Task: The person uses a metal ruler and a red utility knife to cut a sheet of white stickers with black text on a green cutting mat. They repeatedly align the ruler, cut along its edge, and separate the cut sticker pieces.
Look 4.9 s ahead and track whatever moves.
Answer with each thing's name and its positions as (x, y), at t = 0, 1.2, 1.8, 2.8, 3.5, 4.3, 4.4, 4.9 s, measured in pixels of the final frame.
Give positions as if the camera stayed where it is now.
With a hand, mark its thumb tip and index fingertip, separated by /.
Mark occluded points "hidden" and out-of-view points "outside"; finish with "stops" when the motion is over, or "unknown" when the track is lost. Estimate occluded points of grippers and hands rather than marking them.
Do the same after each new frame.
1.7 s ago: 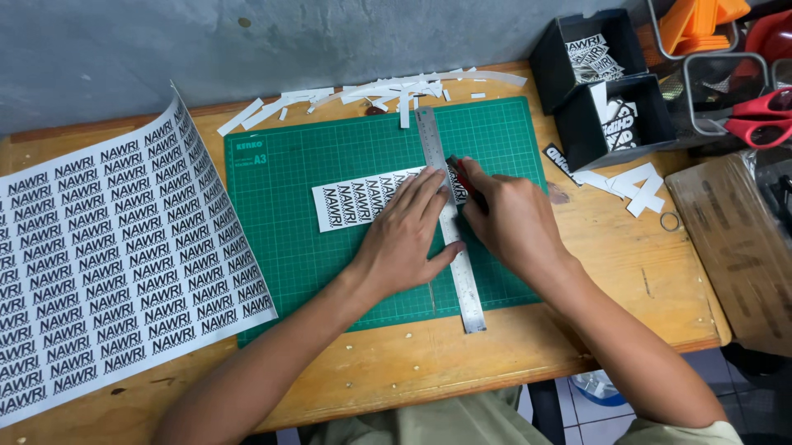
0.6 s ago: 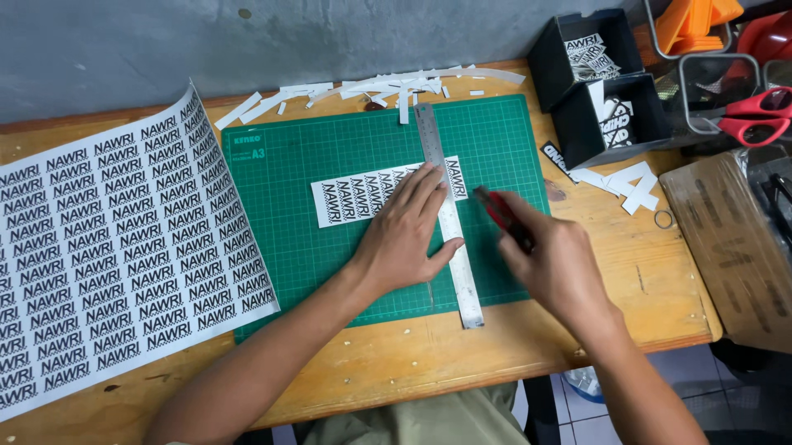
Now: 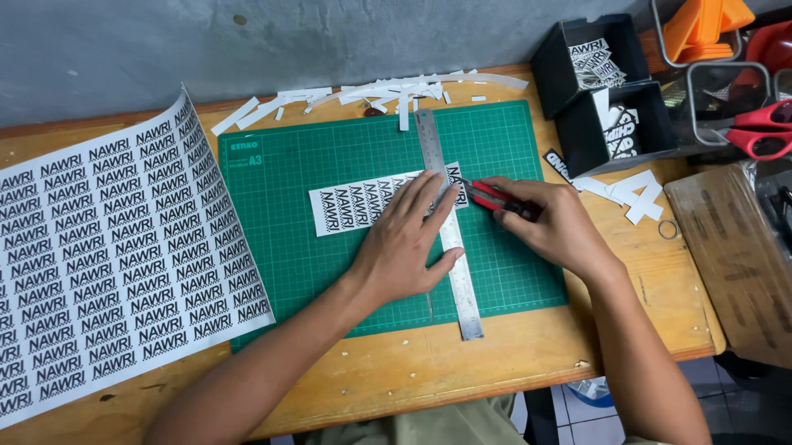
red utility knife: (500, 201) (627, 123) (625, 99) (508, 170) (496, 176) (489, 178) stops
strip of white NAWRI stickers: (376, 203) (377, 204) (377, 204) (380, 205) (403, 202) stops
single white NAWRI sticker: (457, 184) (596, 81) (595, 64) hidden hidden hidden hidden hidden
left hand: (461, 250)/(456, 189) (526, 165)/(601, 90) (548, 137)/(600, 62) (436, 248)/(414, 193) (465, 243)/(441, 179) (472, 238)/(442, 171) stops
right hand: (500, 215)/(488, 183) (617, 140)/(624, 96) (624, 113)/(633, 76) (506, 186)/(501, 147) (495, 190)/(495, 153) (489, 191)/(487, 163) stops

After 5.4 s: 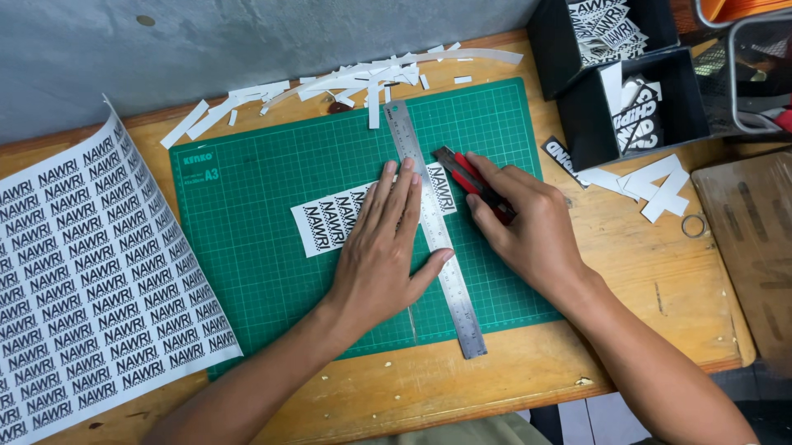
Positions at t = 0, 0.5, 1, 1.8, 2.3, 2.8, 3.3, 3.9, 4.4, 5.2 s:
red utility knife: (471, 180) (471, 182) (471, 180) (474, 180) (473, 182) (457, 195) (444, 188) (454, 238) (606, 215) (585, 215)
metal ruler: (434, 227) (435, 228) (434, 227) (435, 229) (435, 230) (435, 234) (433, 236) (432, 235) (435, 238) (439, 243)
strip of white NAWRI stickers: (372, 210) (373, 211) (373, 210) (375, 209) (374, 210) (372, 214) (370, 215) (357, 217) stops
single white NAWRI sticker: hidden hidden hidden hidden hidden hidden hidden (500, 201) (557, 159) (552, 151)
left hand: (454, 251)/(420, 179) (452, 254)/(420, 181) (452, 253)/(420, 180) (454, 254)/(420, 180) (453, 256)/(423, 188) (450, 256)/(421, 194) (448, 260)/(420, 194) (447, 259)/(419, 198) (453, 254)/(439, 206) (527, 244)/(558, 175)
right hand: (474, 197)/(470, 158) (475, 196)/(470, 156) (475, 197)/(470, 157) (476, 197)/(471, 157) (476, 197)/(475, 153) (460, 215)/(458, 171) (459, 217)/(448, 168) (480, 281)/(461, 235) (598, 235)/(600, 196) (575, 228)/(586, 184)

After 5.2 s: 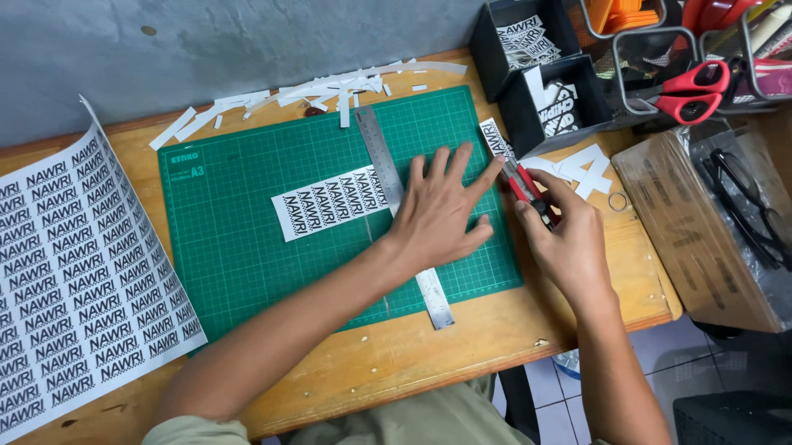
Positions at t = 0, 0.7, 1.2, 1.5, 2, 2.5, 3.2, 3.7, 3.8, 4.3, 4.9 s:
red utility knife: (527, 192) (533, 119) (553, 95) (457, 156) (439, 161) stops
strip of white NAWRI stickers: (333, 203) (333, 203) (333, 203) (332, 205) (343, 200) (352, 192) stops
single white NAWRI sticker: (495, 140) (498, 52) (521, 30) hidden hidden hidden hidden hidden hidden hidden hidden
left hand: (483, 221)/(501, 159) (461, 161)/(503, 75) (473, 123)/(505, 40) (389, 207)/(381, 165) (398, 236)/(370, 178) (416, 235)/(389, 172) (421, 228)/(387, 169) stops
right hand: (519, 203)/(526, 167) (521, 136)/(537, 94) (549, 114)/(549, 78) (457, 173)/(448, 136) (440, 178)/(432, 140) stops

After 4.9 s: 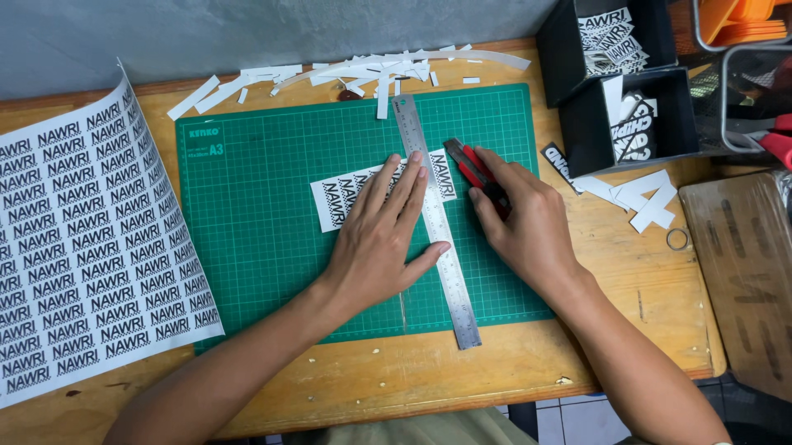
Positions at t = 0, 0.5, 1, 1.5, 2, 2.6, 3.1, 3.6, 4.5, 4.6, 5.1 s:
red utility knife: (475, 173) (474, 173) (474, 173) (475, 172) (475, 171) (476, 172) (476, 172) (476, 173) (477, 170) (466, 178) (441, 176)
right hand: (476, 192)/(478, 152) (476, 192)/(477, 151) (476, 193)/(477, 151) (476, 190)/(478, 147) (477, 191)/(477, 146) (477, 190)/(479, 148) (478, 191)/(478, 148) (477, 190)/(479, 147) (478, 191)/(481, 148) (468, 199)/(470, 153) (459, 208)/(448, 159)

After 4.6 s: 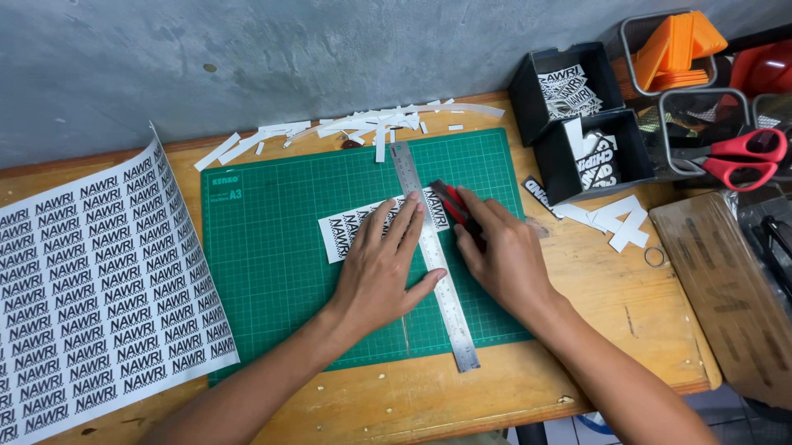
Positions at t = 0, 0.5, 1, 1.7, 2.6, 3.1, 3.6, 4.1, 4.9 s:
red utility knife: (457, 210) (434, 209) (431, 204) (471, 255) (486, 237) (596, 135) (566, 164) (482, 202) (473, 210)
strip of white NAWRI stickers: (384, 225) (381, 227) (380, 227) (373, 227) (370, 231) (366, 232) (366, 232) (370, 230) (390, 224)
single white NAWRI sticker: hidden hidden hidden (433, 209) (451, 198) (583, 98) (568, 98) hidden hidden
left hand: (445, 270)/(422, 210) (441, 273)/(422, 209) (436, 274)/(421, 209) (443, 271)/(421, 209) (447, 268)/(451, 205) (514, 165)/(575, 99) (472, 211)/(488, 147) (430, 298)/(390, 228) (451, 271)/(421, 207)
right hand: (460, 228)/(458, 188) (452, 237)/(439, 194) (452, 237)/(437, 192) (477, 279)/(471, 237) (477, 250)/(473, 209) (589, 154)/(601, 112) (562, 187)/(563, 143) (481, 217)/(478, 178) (475, 225)/(473, 187)

